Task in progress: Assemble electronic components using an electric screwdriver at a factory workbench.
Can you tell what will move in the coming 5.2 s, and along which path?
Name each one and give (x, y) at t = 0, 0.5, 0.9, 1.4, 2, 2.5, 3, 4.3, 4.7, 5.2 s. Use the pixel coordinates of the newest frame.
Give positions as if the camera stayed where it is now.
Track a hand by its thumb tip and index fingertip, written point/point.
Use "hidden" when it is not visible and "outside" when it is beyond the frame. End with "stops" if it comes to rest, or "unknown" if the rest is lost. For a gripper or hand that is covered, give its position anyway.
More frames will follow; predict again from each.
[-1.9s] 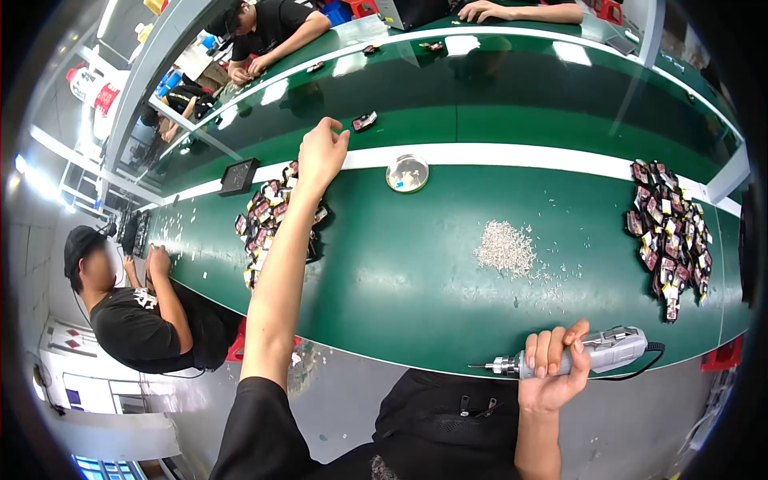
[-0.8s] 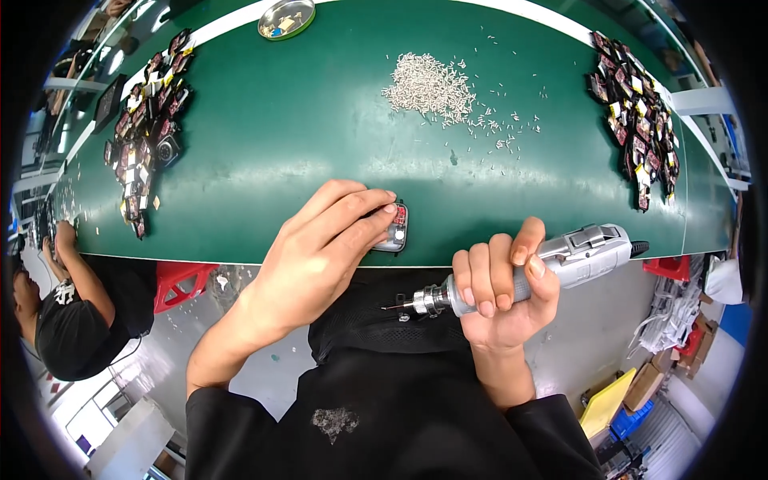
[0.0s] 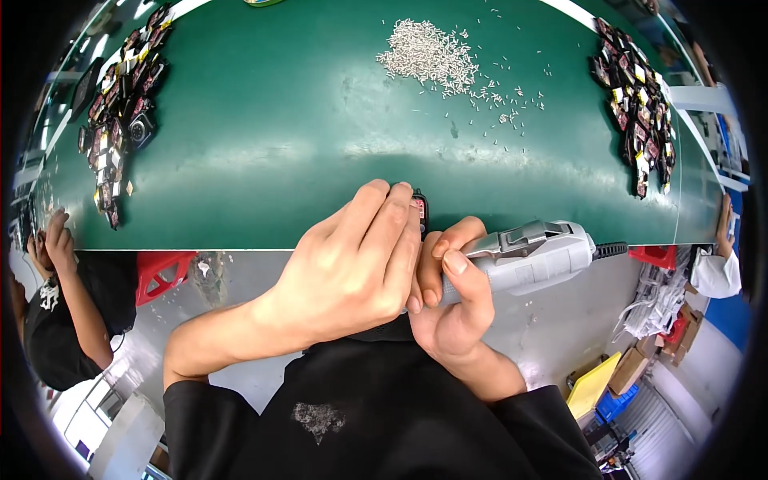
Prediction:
silver electric screwdriver: (494, 264) (533, 274) (583, 213) (558, 191) (549, 202) (602, 190) (592, 221) (609, 233) (618, 261) (608, 266)
left hand: (388, 242)/(410, 204) (389, 254)/(400, 211) (380, 252)/(404, 211) (386, 244)/(403, 208) (389, 246)/(407, 212) (383, 249)/(403, 210) (102, 118)/(90, 94) (377, 186)/(391, 191) (412, 217)/(434, 243) (426, 222)/(448, 253)
right hand: (454, 254)/(447, 246) (518, 271)/(503, 263) (676, 183)/(622, 180) (639, 142)/(581, 146) (625, 150)/(569, 175) (519, 223)/(513, 191) (598, 199)/(585, 203) (615, 210)/(604, 212) (676, 249)/(668, 243) (673, 257)/(666, 247)

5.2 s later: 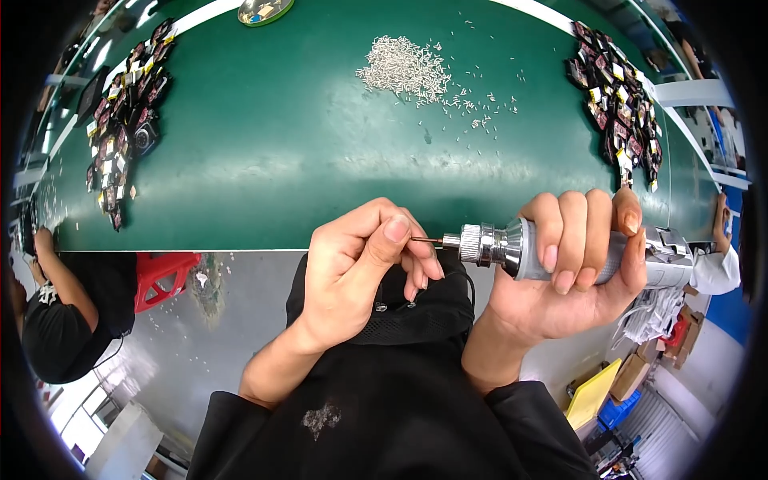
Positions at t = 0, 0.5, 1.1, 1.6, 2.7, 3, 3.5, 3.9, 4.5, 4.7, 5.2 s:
silver electric screwdriver: (576, 253) (583, 258) (608, 252) (631, 264) (612, 286) (597, 278) (585, 270) (659, 262) (649, 231) (649, 224) (658, 237)
black module with red board and battery: (577, 72) (577, 72) (577, 72) (577, 72) (579, 96) (554, 201) (554, 221) (543, 229) (549, 231) (550, 230) (562, 234)
left hand: (395, 218)/(420, 249) (410, 229)/(429, 256) (424, 227)/(433, 253) (518, 204)/(519, 196) (572, 105)/(592, 80) (535, 206)/(569, 193) (530, 226)/(559, 210) (516, 237)/(549, 212) (519, 232)/(551, 211) (520, 231)/(550, 209) (526, 246)/(550, 222)
right hand: (646, 240)/(635, 228) (644, 240)/(631, 234) (632, 234)/(623, 229) (647, 249)/(641, 248) (625, 272)/(618, 275) (607, 263)/(597, 264) (581, 254)/(574, 250) (696, 262)/(682, 253) (688, 224)/(669, 219) (680, 214)/(660, 219) (681, 246)/(665, 233)

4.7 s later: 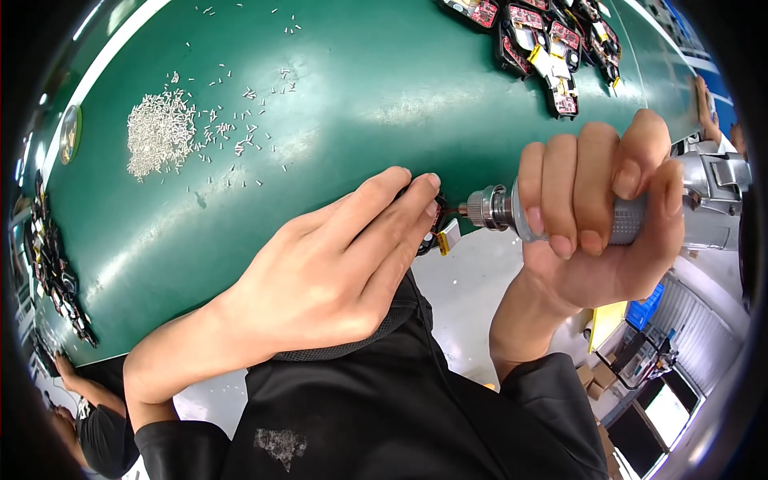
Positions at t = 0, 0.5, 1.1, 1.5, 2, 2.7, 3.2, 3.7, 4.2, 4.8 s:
silver electric screwdriver: (606, 209) (622, 255) (554, 231) (557, 244) (549, 247) (552, 272) (549, 313) (588, 285) (603, 293) (568, 277)
black module with red board and battery: (434, 223) (424, 255) (63, 244) (63, 244) (63, 244) (63, 244) (63, 244) hidden hidden hidden
black module with red board and battery: (470, 11) (470, 11) (470, 11) (470, 11) (470, 11) (470, 11) (470, 11) (470, 11) (476, 3) (427, 180)
left hand: (383, 242)/(416, 200) (391, 268)/(414, 226) (129, 204)/(116, 179) (126, 164)/(117, 164) (121, 160)/(119, 156) (235, 246)/(220, 247) (319, 313)/(347, 328) (386, 295)/(385, 301) (453, 38)/(460, 9) (395, 218)/(410, 161)
right hand: (681, 180)/(633, 195) (679, 284)/(644, 238) (591, 211)/(570, 212) (589, 215)/(573, 221) (579, 218)/(561, 227) (612, 239)/(590, 249) (662, 303)/(644, 291) (650, 258)/(642, 267) (635, 275)/(628, 276) (598, 254)/(585, 261)

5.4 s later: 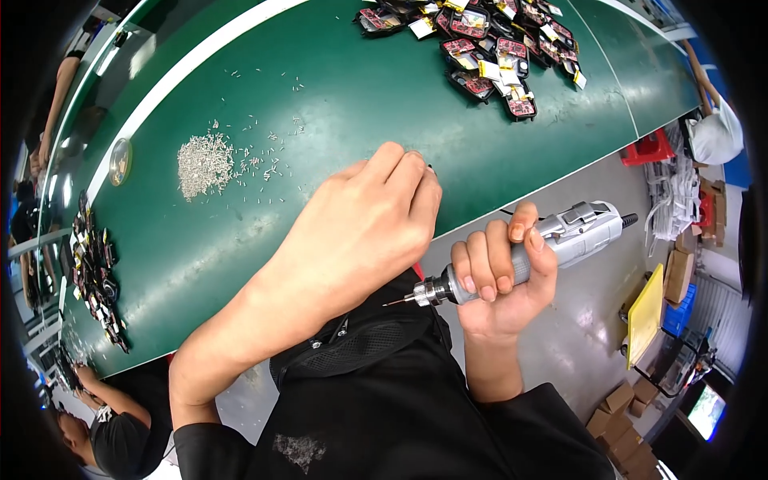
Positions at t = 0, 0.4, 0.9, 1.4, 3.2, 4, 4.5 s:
silver electric screwdriver: (522, 256) (490, 248) (491, 242) (578, 197) (459, 198) (421, 226) (331, 297)
black module with red board and battery: (428, 172) (427, 193) (431, 202) (427, 222) (111, 258) stops
left hand: (399, 219)/(419, 181) (400, 215)/(415, 183) (398, 227)/(419, 196) (390, 249)/(412, 210) (164, 265)/(142, 238) (189, 255)/(188, 257) (232, 314)/(253, 316)
right hand: (538, 231)/(521, 234) (480, 229)/(469, 232) (476, 228)/(464, 233) (663, 166)/(615, 157) (494, 166)/(480, 178) (440, 186)/(424, 205) (374, 234)/(343, 257)

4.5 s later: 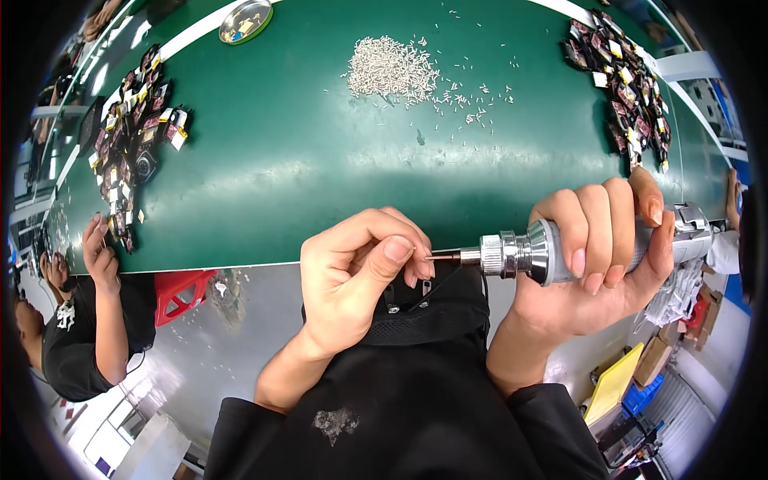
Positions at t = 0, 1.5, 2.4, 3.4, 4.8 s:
silver electric screwdriver: (600, 247) (604, 229) (592, 209) (582, 246) (591, 204)
black module with red circuit board: hidden outside outside (460, 210) (455, 214)
pile of small silver screws: (391, 68) (390, 74) (357, 85) stops
left hand: (407, 240)/(420, 251) (397, 165)/(373, 68) outside (397, 239)/(444, 202) (415, 259)/(445, 217)
right hand: (676, 218)/(660, 222) (631, 204)/(620, 207) (609, 184)/(599, 189) (602, 230)/(588, 234) (650, 172)/(609, 178)

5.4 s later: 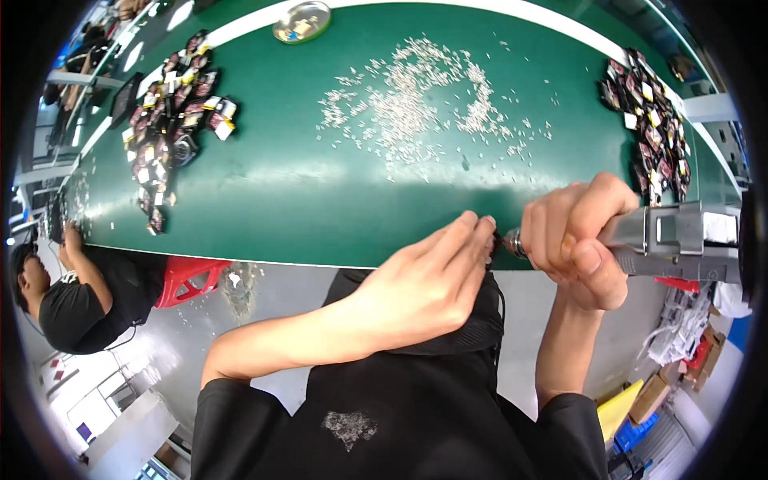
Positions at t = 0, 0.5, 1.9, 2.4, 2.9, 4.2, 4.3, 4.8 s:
silver electric screwdriver: (624, 240) (611, 243) (616, 283) (611, 282) (615, 285) (614, 276) (615, 280) hidden
black module with red circuit board: (492, 244) hidden (215, 171) stops
left hand: (459, 270)/(481, 240) (205, 153)/(183, 114) (454, 264)/(461, 268) (458, 257)/(468, 256) (463, 264)/(466, 274) (466, 246)/(450, 274) (474, 251)/(454, 277) (472, 260)/(466, 281)
right hand: (582, 255)/(579, 238) (632, 228)/(619, 232) (676, 272)/(663, 267) (674, 267)/(663, 264) (677, 272)/(666, 272) (674, 261)/(662, 258) (675, 263)/(663, 261) unknown

